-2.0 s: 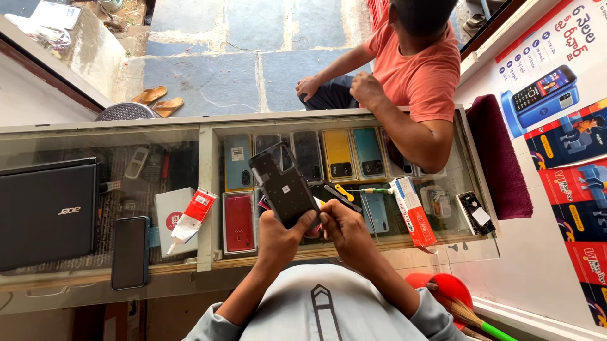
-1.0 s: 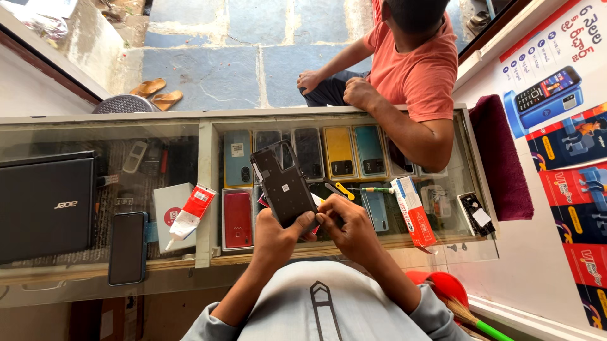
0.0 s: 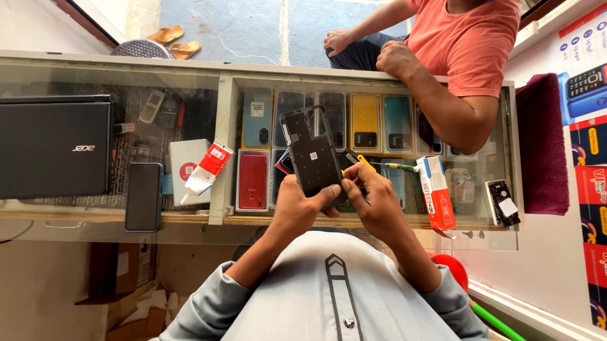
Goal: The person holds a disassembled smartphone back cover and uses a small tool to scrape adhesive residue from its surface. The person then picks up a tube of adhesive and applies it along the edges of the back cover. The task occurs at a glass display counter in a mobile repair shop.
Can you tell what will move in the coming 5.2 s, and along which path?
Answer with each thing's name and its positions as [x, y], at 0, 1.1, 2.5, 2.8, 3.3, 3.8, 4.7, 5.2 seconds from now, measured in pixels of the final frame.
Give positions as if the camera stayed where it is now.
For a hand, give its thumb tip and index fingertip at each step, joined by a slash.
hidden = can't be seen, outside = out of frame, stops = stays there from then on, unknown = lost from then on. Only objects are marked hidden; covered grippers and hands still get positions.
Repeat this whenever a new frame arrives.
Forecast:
dark phone back cover: [313, 156] [323, 158] [317, 188] [317, 191] [321, 192] [325, 194] [322, 196] [319, 191]
left hand: [340, 186]/[341, 181] [344, 191]/[346, 186] [326, 185]/[325, 186] [325, 187]/[326, 184] [328, 188]/[326, 188] [331, 190]/[330, 191] [330, 186]/[324, 196] [324, 180]/[322, 188]
right hand: [346, 181]/[348, 183] [347, 168]/[352, 183] [338, 183]/[339, 190] [335, 181]/[336, 192] [338, 181]/[340, 185] [336, 186]/[337, 183] [332, 191]/[337, 187] [346, 180]/[333, 185]

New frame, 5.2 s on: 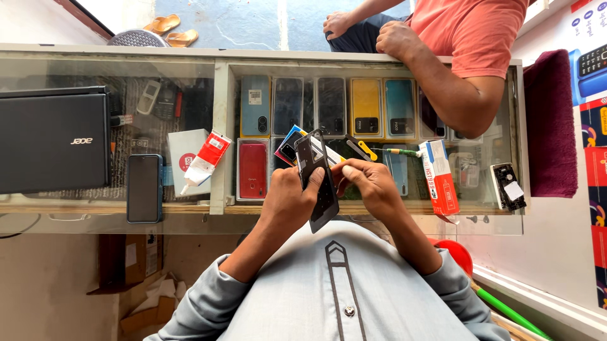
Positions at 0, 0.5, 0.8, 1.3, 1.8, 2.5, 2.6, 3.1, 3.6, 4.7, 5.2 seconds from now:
dark phone back cover: [317, 181] [322, 183] [320, 180] [318, 182] [324, 187] stops
left hand: [321, 170]/[320, 178] [326, 173]/[322, 184] [323, 171]/[321, 180] [320, 168]/[327, 169] [328, 175]/[328, 182] [329, 174]/[330, 182] [331, 175]/[329, 184] [333, 176]/[334, 182] [333, 177]/[333, 183] [335, 180]/[332, 188] [331, 175]/[328, 186]
right hand: [344, 169]/[331, 174] [333, 175]/[338, 171] [345, 174]/[349, 178] [367, 200]/[364, 198] [341, 173]/[346, 187] [345, 176]/[349, 187] [344, 175]/[349, 184] [352, 169]/[344, 173] [343, 168]/[344, 179] [345, 175]/[342, 182] [353, 160]/[340, 170]

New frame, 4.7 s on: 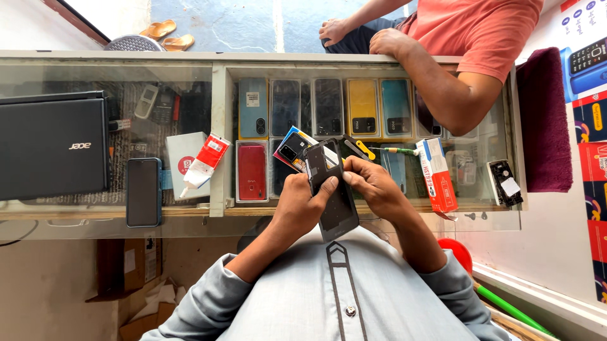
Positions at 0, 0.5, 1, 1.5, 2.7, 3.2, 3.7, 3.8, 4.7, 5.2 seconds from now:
right hand: [345, 174]/[341, 180] [352, 159]/[339, 169] [343, 162]/[343, 170] [362, 150]/[365, 161] [341, 161]/[344, 174] [344, 162]/[341, 174] [358, 169]/[356, 169] [350, 171]/[345, 171] [341, 171]/[339, 173] [385, 153]/[378, 170]

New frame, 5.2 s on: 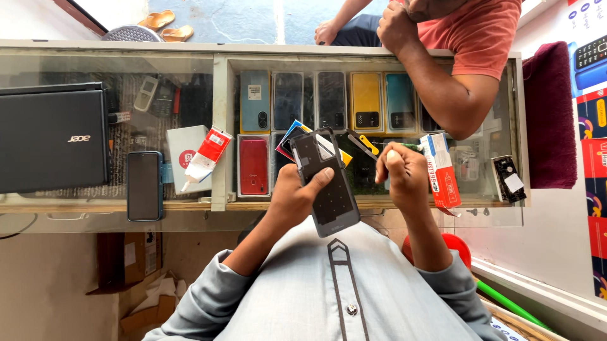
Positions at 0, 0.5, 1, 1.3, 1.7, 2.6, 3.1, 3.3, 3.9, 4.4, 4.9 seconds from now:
dark phone back cover: [324, 182] [331, 187] [337, 193] [335, 190] [333, 191] [337, 194] [332, 193] [336, 194] [334, 195] [320, 199] [285, 213]
left hand: [330, 171]/[335, 175] [334, 174]/[340, 171] [343, 182]/[340, 190] [339, 179]/[339, 184] [338, 179]/[340, 180] [341, 181]/[341, 183] [335, 181]/[338, 183] [337, 182]/[337, 184] [335, 183]/[337, 187] [325, 189]/[326, 191] [296, 202]/[294, 195]
right hand: [388, 149]/[381, 167] [348, 152]/[340, 153] [349, 141]/[344, 151] [347, 143]/[344, 155] [351, 144]/[345, 151] [349, 140]/[346, 158] [345, 144]/[342, 154] [343, 138]/[343, 159] [344, 140]/[342, 158] [337, 150]/[333, 164] [322, 177]/[316, 188]

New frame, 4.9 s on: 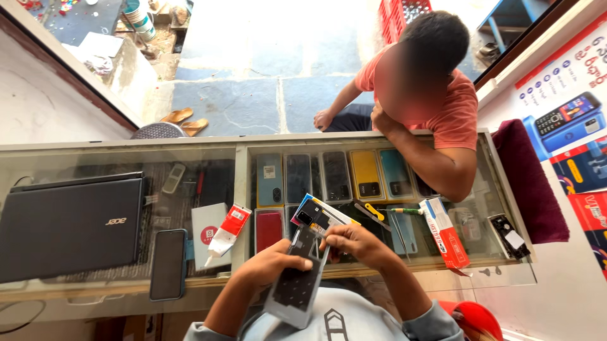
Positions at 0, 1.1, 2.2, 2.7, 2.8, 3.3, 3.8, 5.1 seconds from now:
dark phone back cover: [297, 275] [311, 265] [303, 267] [295, 272] [294, 269] [295, 271] [292, 273] [295, 281]
left hand: [307, 263]/[304, 256] [321, 259]/[320, 251] [313, 259]/[311, 251] [309, 262]/[307, 255] [306, 261]/[309, 254] [308, 262]/[311, 253] [305, 265]/[308, 258] [309, 273]/[312, 264]
right hand: [329, 238]/[324, 249] [346, 239]/[341, 246] [340, 235]/[337, 251] [336, 246]/[337, 260] [338, 245]/[336, 261] [339, 245]/[338, 263] [335, 250]/[333, 262] [336, 238]/[329, 250]

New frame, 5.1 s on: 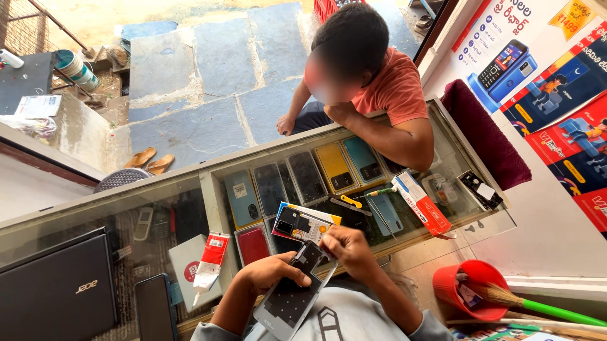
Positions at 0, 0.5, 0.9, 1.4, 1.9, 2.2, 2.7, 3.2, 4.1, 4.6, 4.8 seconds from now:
dark phone back cover: [296, 291] [285, 281] [284, 280] [300, 292] [299, 293] [302, 291] [299, 287] [298, 291] [293, 269] [297, 283] [294, 284]
left hand: [306, 279]/[309, 268] [292, 267]/[295, 254] [290, 265]/[295, 254] [309, 282]/[315, 269] [309, 282]/[313, 269] [313, 280]/[317, 271] [310, 276]/[316, 264] [310, 281]/[313, 271] [300, 257]/[312, 241] [307, 273]/[314, 261] [303, 275]/[309, 263]
right hand: [324, 237]/[322, 249] [398, 275]/[399, 274] [411, 279]/[406, 264] [330, 249]/[328, 253] [331, 253]/[330, 256] [331, 250]/[330, 256] [333, 250]/[332, 255] [336, 258]/[334, 261] [380, 244]/[385, 257] [330, 241]/[325, 244] [333, 243]/[330, 251]

